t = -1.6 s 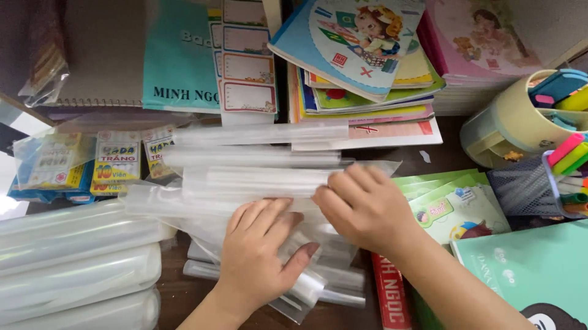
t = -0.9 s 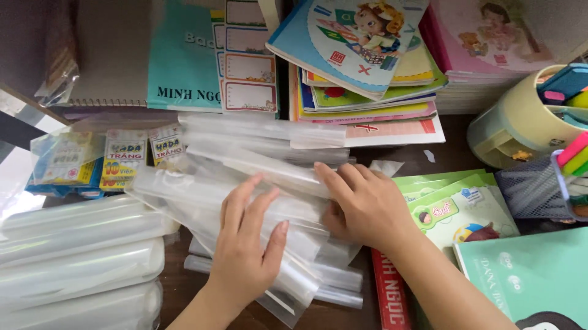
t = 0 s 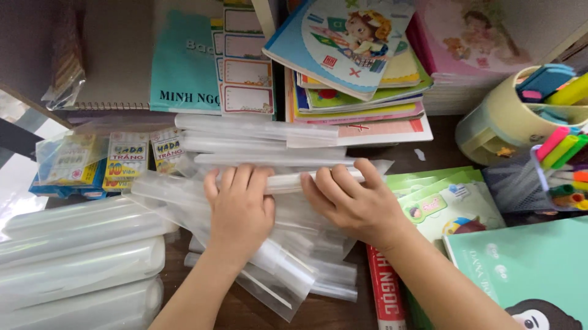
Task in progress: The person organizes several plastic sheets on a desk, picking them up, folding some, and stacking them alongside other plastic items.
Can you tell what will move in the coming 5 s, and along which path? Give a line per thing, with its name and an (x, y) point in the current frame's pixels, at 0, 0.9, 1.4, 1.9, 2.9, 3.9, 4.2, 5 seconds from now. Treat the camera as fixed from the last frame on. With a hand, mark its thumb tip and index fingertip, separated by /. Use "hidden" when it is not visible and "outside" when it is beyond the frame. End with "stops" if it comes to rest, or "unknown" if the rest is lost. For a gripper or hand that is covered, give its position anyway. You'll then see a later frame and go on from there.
thick roll of clear plastic: (285, 182) (298, 179) (290, 187) (304, 184) (467, 162) (444, 168) stops
curled clear plastic cover: hidden hidden hidden hidden (262, 182) (256, 149) (227, 175) (267, 195)
left hand: (266, 194)/(270, 173) (228, 185)/(238, 159) (232, 174)/(235, 166) (238, 202)/(245, 168) (269, 201)/(284, 185) (266, 184)/(268, 174) (233, 164)/(238, 155) (257, 195)/(246, 158)
right hand: (323, 188)/(309, 173) (334, 203)/(335, 172) (329, 191)/(336, 177) (412, 153)/(366, 157) (513, 162)/(562, 148) (282, 178)/(284, 161) (254, 202)/(245, 172) (293, 193)/(295, 196)

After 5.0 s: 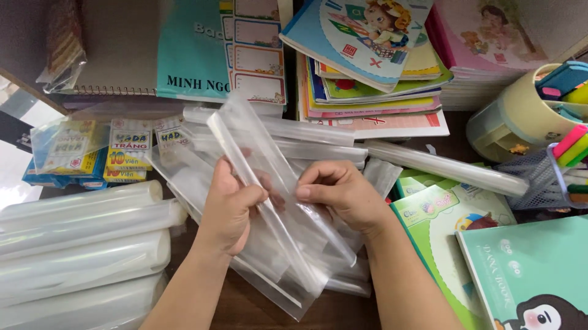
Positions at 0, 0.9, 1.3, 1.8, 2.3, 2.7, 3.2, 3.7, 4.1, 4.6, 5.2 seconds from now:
curled clear plastic cover: (274, 192) (272, 181) (264, 187) (270, 172) (261, 178) (274, 180) (326, 192) (283, 224) (277, 223) (278, 217) (296, 199)
left hand: (262, 192)/(250, 153) (240, 179)/(233, 146) (263, 176)/(244, 159) (248, 176)/(227, 144) (226, 163)/(228, 148) (251, 167)/(235, 155) (272, 166)/(261, 134) (220, 166)/(233, 153) (217, 165)/(213, 166) (201, 159)/(199, 165) (193, 157)/(195, 156)
right hand: (300, 191)/(302, 194) (320, 188)/(323, 192) (312, 195)/(315, 199) (344, 161)/(345, 164) (309, 174)/(319, 133) (302, 161)/(307, 132) (368, 141)/(376, 135) (354, 194)/(345, 200) (355, 201)/(354, 210) (370, 194)/(363, 201) (410, 178)/(399, 185)

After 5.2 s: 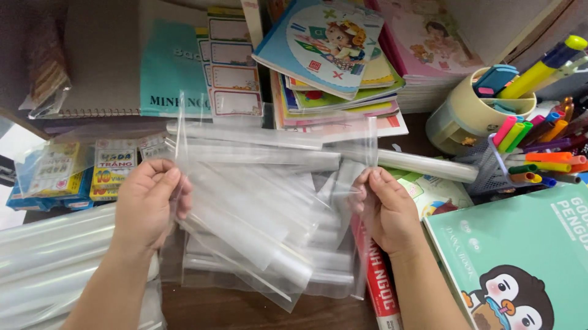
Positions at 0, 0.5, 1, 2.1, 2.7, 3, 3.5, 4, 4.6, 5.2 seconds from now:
curled clear plastic cover: (274, 197) (268, 206) (262, 202) (456, 225) (448, 221) stops
clear plastic sheet: hidden hidden hidden (244, 211) (246, 210) (240, 212) (253, 167) (288, 222) (303, 232) (296, 183)
left hand: (175, 172)/(176, 171) (186, 180)/(179, 173) (132, 169)/(170, 178) (243, 227)/(244, 206) (242, 238)/(257, 213) (226, 207)/(229, 195) (156, 171)/(129, 147) (216, 207)/(227, 194) (216, 219)/(223, 223) (177, 196)/(203, 188)
right hand: (374, 175)/(366, 182) (369, 175)/(363, 183) (369, 172)/(355, 175) (389, 199)/(410, 153) (279, 194)/(274, 172) (240, 239)/(236, 199) (352, 156)/(345, 156) (357, 183)/(345, 201) (384, 174)/(369, 176) (387, 166)/(386, 162)

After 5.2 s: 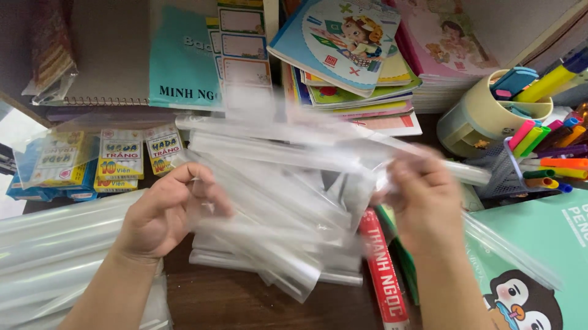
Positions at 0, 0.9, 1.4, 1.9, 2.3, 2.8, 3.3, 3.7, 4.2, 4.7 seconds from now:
clear plastic sheet: (303, 179) (278, 146) (296, 238) (276, 245) (275, 251) (269, 257) (267, 243) (261, 244) (267, 245) (264, 253)
left hand: (182, 189)/(207, 181) (227, 236)/(252, 242) (215, 195)/(222, 188) (210, 184)/(211, 175) (223, 201)/(227, 190) (249, 216)/(248, 192) (237, 209)/(230, 184) (236, 210)/(235, 196) (237, 220)/(234, 194) (229, 222)/(236, 202)
right hand: (398, 166)/(397, 161) (415, 103)/(422, 96) (403, 185)/(389, 192) (329, 239)/(326, 216) (279, 214)/(275, 186) (295, 210)/(289, 195) (261, 197)/(252, 180) (274, 206)/(269, 197) (280, 201)/(270, 185) (282, 211)/(282, 200)

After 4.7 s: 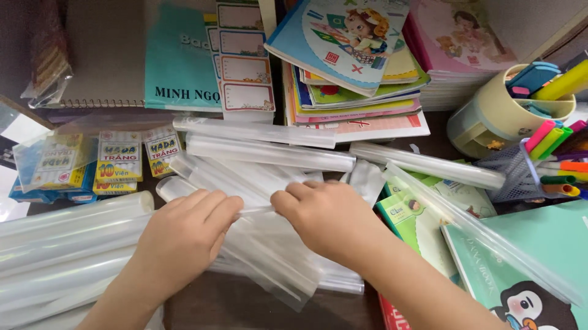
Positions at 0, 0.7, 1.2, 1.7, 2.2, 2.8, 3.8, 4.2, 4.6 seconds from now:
clear plastic sheet: (265, 261) (265, 268) (266, 266) (266, 267) (265, 267) (265, 264) (266, 249) (270, 236) (275, 235)
left hand: (229, 228)/(236, 207) (243, 227)/(238, 209) (240, 227)/(240, 204) (234, 226)/(233, 211) (232, 235)/(240, 212) (236, 233)/(244, 210) (235, 221)/(240, 205) (233, 220)/(232, 203) (235, 226)/(235, 204)
right hand: (284, 216)/(284, 205) (284, 226)/(278, 201) (292, 216)/(275, 199) (295, 224)/(284, 207) (294, 228)/(287, 214) (294, 223)/(287, 212) (295, 215)/(292, 204) (310, 212)/(305, 195) (324, 210)/(319, 197)

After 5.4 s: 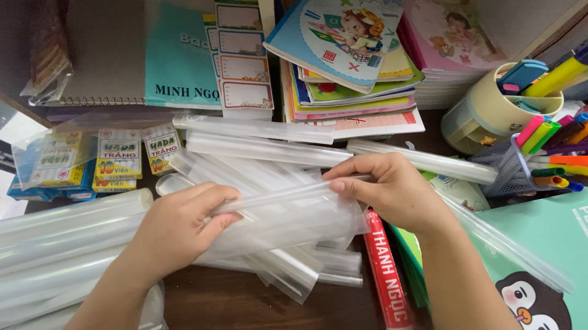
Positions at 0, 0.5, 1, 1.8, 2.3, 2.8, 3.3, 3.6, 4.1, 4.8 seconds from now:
clear plastic sheet: (278, 218) (275, 226) (278, 216) (274, 208) (275, 202) (273, 198) (271, 198) (273, 198) (279, 162) (77, 245)
left hand: (235, 220)/(234, 197) (242, 234)/(241, 213) (243, 226)/(239, 204) (240, 230)/(242, 201) (241, 225)/(240, 200) (241, 227)/(240, 200) (241, 226)/(239, 200) (238, 226)/(245, 211) (216, 278)/(225, 223) outside
right hand: (334, 188)/(327, 181) (331, 194)/(325, 187) (332, 196)/(325, 184) (326, 193)/(319, 179) (328, 183)/(321, 169) (334, 172)/(326, 165) (332, 166)/(325, 171) (332, 175)/(330, 163) (243, 169)/(241, 194) (121, 263)/(147, 241)

